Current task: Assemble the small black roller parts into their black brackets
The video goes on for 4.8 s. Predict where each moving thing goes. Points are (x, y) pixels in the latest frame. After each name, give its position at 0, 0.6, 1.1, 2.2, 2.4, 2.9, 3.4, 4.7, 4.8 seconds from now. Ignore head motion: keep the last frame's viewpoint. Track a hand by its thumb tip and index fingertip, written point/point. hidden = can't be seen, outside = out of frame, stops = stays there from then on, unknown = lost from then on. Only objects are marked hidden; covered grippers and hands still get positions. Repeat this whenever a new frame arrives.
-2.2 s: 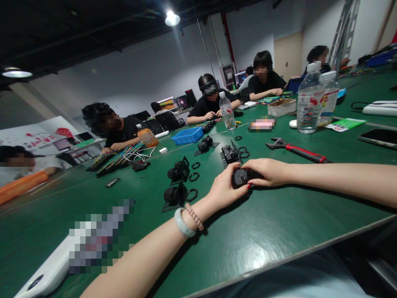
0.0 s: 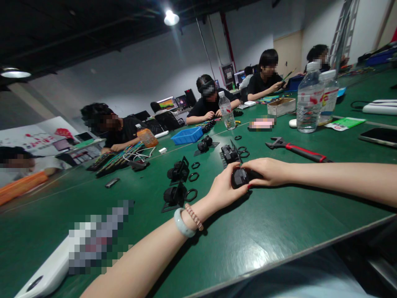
adjustable wrench with red and black handle: (296, 149) (296, 149) (296, 149) (296, 149) (296, 149) (285, 146) (277, 143) (266, 161) (266, 161)
left hand: (249, 186)/(243, 165) (249, 187)/(243, 165) (250, 186)/(243, 165) (249, 188)/(243, 165) (249, 187)/(243, 165) (249, 188)/(242, 165) (249, 188)/(242, 165) (240, 178)/(232, 156) (237, 176)/(231, 155)
right hand: (250, 186)/(241, 172) (250, 186)/(240, 172) (249, 186)/(241, 173) (249, 185)/(242, 173) (250, 186)/(242, 173) (266, 153)/(263, 147) (286, 151)/(284, 149) (273, 161)/(269, 156) (272, 162)/(268, 158)

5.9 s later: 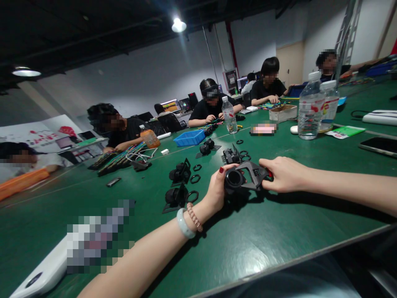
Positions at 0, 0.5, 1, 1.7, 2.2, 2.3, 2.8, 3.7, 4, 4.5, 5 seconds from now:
black roller assembly: (234, 181) (234, 182) (234, 184) (234, 186) (233, 187) (233, 187) (232, 186) (231, 186) (233, 187) (235, 191) (234, 193)
adjustable wrench with red and black handle: (262, 175) (261, 177) (261, 179) (261, 181) (261, 182) (261, 182) (260, 183) (259, 183) (261, 177) (262, 178) (262, 181)
left hand: (224, 167)/(237, 166) (222, 168)/(238, 167) (223, 170)/(238, 170) (224, 170)/(235, 163) (227, 171)/(234, 162) (227, 171)/(233, 162) (225, 170)/(232, 161) (223, 170)/(229, 162) (226, 171)/(231, 162) (230, 174)/(235, 164) (230, 177)/(234, 165)
right hand: (263, 181)/(266, 175) (258, 196)/(261, 174) (257, 198)/(262, 176) (257, 200)/(263, 177) (256, 201)/(263, 179) (256, 201)/(263, 179) (254, 203)/(262, 180) (253, 203)/(263, 180) (258, 196)/(264, 171) (262, 197)/(265, 171) (261, 201)/(265, 175)

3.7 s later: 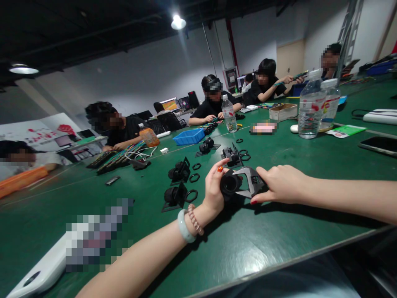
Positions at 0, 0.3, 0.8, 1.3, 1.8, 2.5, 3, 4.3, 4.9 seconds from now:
black roller assembly: (230, 185) (232, 186) (234, 190) (233, 192) (232, 192) (232, 192) (233, 189) (239, 187) (241, 185)
adjustable wrench with red and black handle: (258, 182) (260, 176) (261, 177) (261, 180) (260, 182) (260, 183) (260, 182) (266, 179) (276, 163)
left hand: (222, 169)/(228, 160) (225, 170)/(230, 161) (229, 173)/(234, 162) (228, 176)/(233, 164) (227, 176)/(232, 164) (226, 175)/(231, 164) (229, 173)/(231, 164) (247, 185)/(243, 171) (257, 195)/(239, 163)
right hand: (252, 202)/(262, 179) (257, 195)/(263, 170) (261, 196)/(264, 170) (259, 200)/(264, 174) (258, 203)/(264, 176) (257, 204)/(264, 178) (257, 202)/(263, 178) (257, 192)/(272, 181) (266, 170)/(283, 165)

